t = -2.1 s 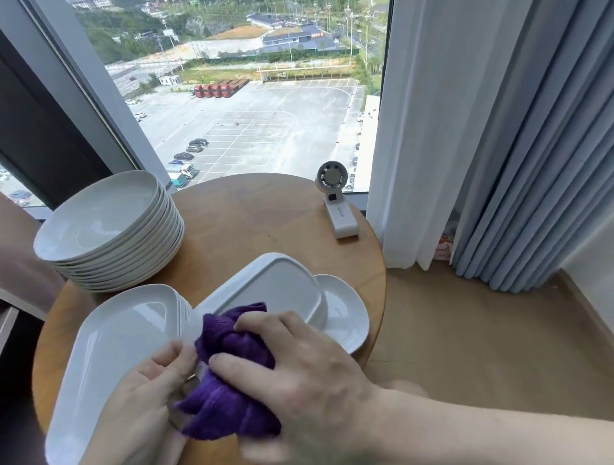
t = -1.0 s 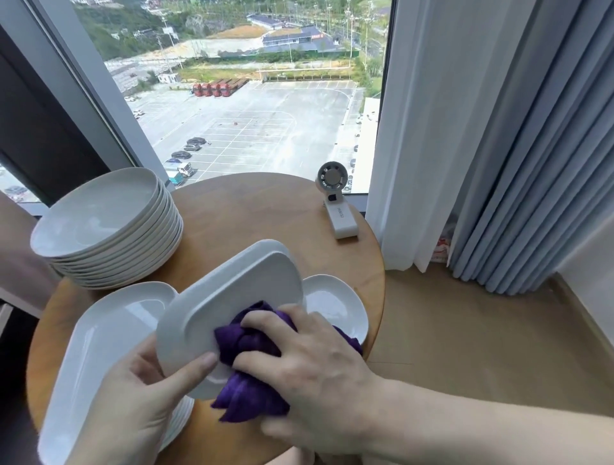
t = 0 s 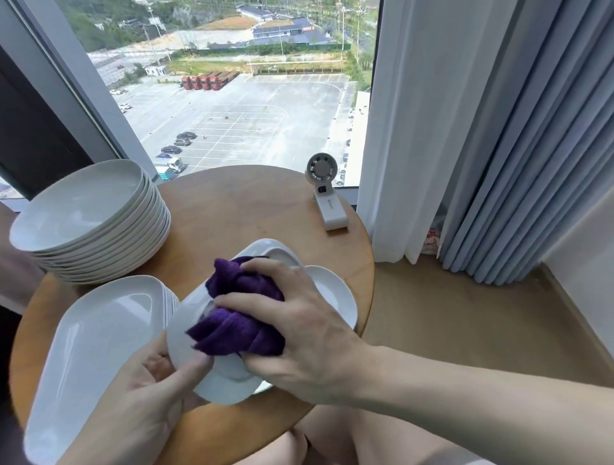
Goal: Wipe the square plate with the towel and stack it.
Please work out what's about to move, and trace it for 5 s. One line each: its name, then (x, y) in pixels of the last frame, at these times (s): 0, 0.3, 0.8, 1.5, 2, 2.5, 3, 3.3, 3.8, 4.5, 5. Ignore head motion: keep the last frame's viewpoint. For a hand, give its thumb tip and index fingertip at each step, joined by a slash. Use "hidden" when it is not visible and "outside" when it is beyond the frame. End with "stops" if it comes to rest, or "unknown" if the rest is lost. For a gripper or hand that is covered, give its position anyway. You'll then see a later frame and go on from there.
purple towel: (238, 312) (290, 285) (270, 302) (311, 290) (309, 296) (308, 298) (304, 301) (301, 300) (275, 302) (239, 332) (302, 299)
white rounded rectangular plate: (235, 321) (241, 320) (233, 321) (229, 316) (138, 277) (130, 338) (100, 360) stops
left hand: (204, 365)/(206, 312) (207, 361)/(217, 317) (203, 356)/(217, 316) (203, 357)/(204, 316) (137, 329)/(141, 298) (151, 400)/(170, 341) (188, 375)/(152, 356) (277, 422)/(268, 368) (254, 388)/(237, 339) (261, 379)/(223, 346) (257, 378)/(216, 327)
right hand: (240, 348)/(218, 296) (276, 284)/(271, 247) (257, 311)/(254, 271) (292, 281)/(292, 273) (291, 282)/(299, 283) (289, 285)/(290, 276) (286, 293)/(287, 282) (281, 294)/(284, 278) (260, 331)/(264, 290) (232, 372)/(229, 343) (297, 330)/(299, 289)

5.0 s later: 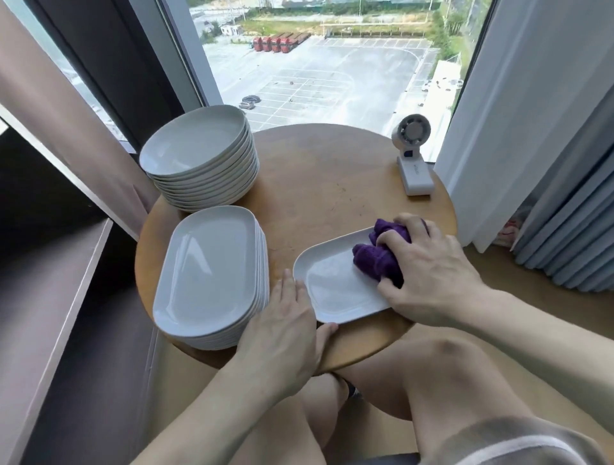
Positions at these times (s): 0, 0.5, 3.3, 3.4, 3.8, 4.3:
purple towel: (382, 254) (377, 253) (347, 268) (338, 278) (366, 274) (373, 250)
left hand: (334, 314)/(299, 264) (342, 318)/(315, 277) unknown
right hand: (375, 280)/(378, 246) (392, 263)/(370, 221) (345, 297)/(337, 270) (342, 316)/(324, 288) (372, 302)/(362, 277) (363, 272)/(365, 240)

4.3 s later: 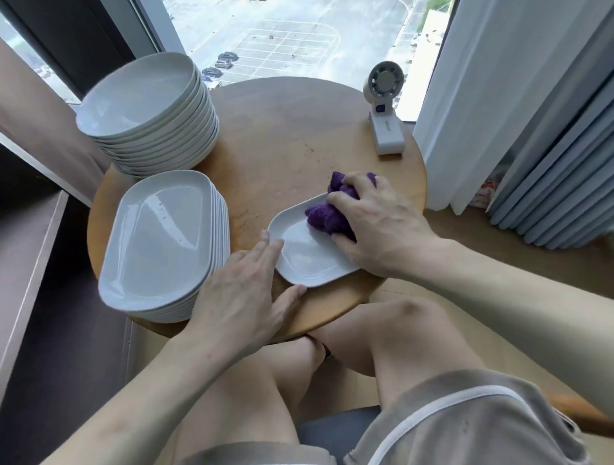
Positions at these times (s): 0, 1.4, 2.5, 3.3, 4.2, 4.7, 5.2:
purple towel: (338, 209) (312, 247) (400, 182) (319, 244) (353, 209) (279, 238) (296, 245)
white rounded rectangular plate: (331, 235) (331, 235) (305, 206) (244, 193) (280, 198) (289, 200) (279, 202)
left hand: (304, 281)/(282, 231) (311, 289)/(290, 247) (250, 215)/(253, 243) (215, 204)/(223, 201) (266, 230)/(253, 209) (284, 271)/(287, 216) (264, 238)/(270, 216)
right hand: (326, 233)/(331, 199) (314, 281)/(303, 244) (385, 158)/(392, 149) (311, 278)/(297, 237) (336, 194)/(339, 171) (286, 273)/(261, 237) (303, 284)/(285, 246)

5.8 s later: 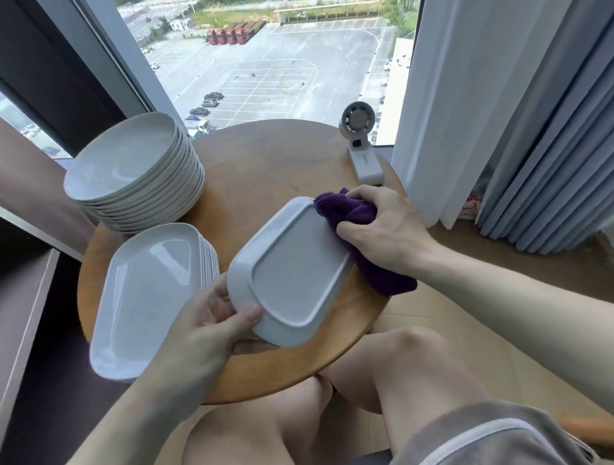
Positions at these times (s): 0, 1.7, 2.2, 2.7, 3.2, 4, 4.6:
purple towel: (360, 238) (291, 284) (278, 280) (282, 312) (322, 258) (320, 248) (279, 305)
white rounded rectangular plate: (293, 270) (285, 268) (282, 262) (280, 257) (291, 278) (291, 279) (278, 268)
left hand: (262, 310)/(271, 276) (285, 320)/(279, 279) unknown
right hand: (340, 225)/(336, 211) (286, 327)/(285, 272) (267, 318)/(252, 262) (281, 341)/(270, 321) (299, 263)/(298, 233) (293, 278)/(301, 218) (282, 347)/(262, 282)

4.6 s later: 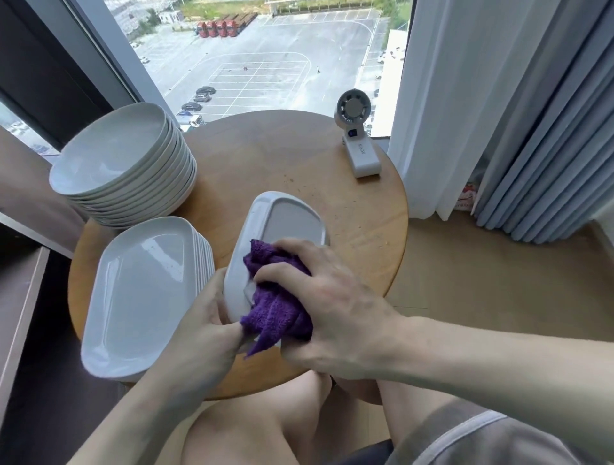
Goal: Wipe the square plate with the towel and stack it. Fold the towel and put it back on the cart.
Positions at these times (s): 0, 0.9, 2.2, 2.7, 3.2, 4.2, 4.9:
purple towel: (276, 297) (285, 295) (326, 262) (321, 263) (316, 266) (265, 288) (285, 293)
white rounded rectangular plate: (274, 261) (254, 256) (214, 195) (161, 257) (139, 292) stops
left hand: (265, 328)/(266, 276) (261, 308)/(253, 262) (181, 289)/(183, 234) (168, 329)/(179, 269) (216, 311)/(182, 269) (261, 279)/(263, 251) (270, 306)/(251, 273)
right hand: (280, 340)/(258, 275) (285, 337)/(272, 276) (310, 283)/(303, 238) (310, 286)/(300, 241) (305, 289)/(295, 247) (282, 286)/(282, 252) (286, 286)/(289, 255)

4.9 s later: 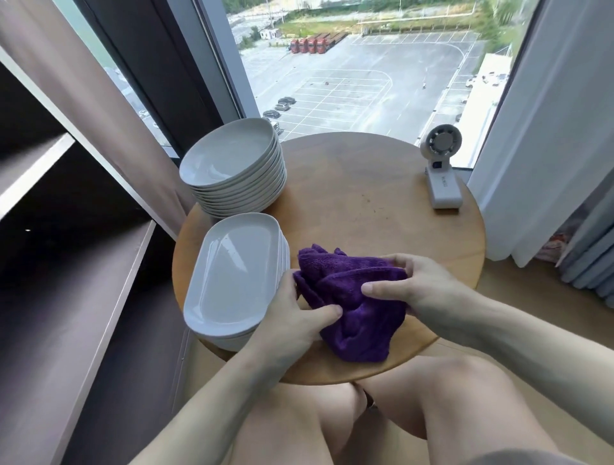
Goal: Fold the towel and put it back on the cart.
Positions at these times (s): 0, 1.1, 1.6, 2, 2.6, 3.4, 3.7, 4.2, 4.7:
purple towel: (353, 302) (414, 127) hidden hidden hidden hidden hidden (267, 280) hidden

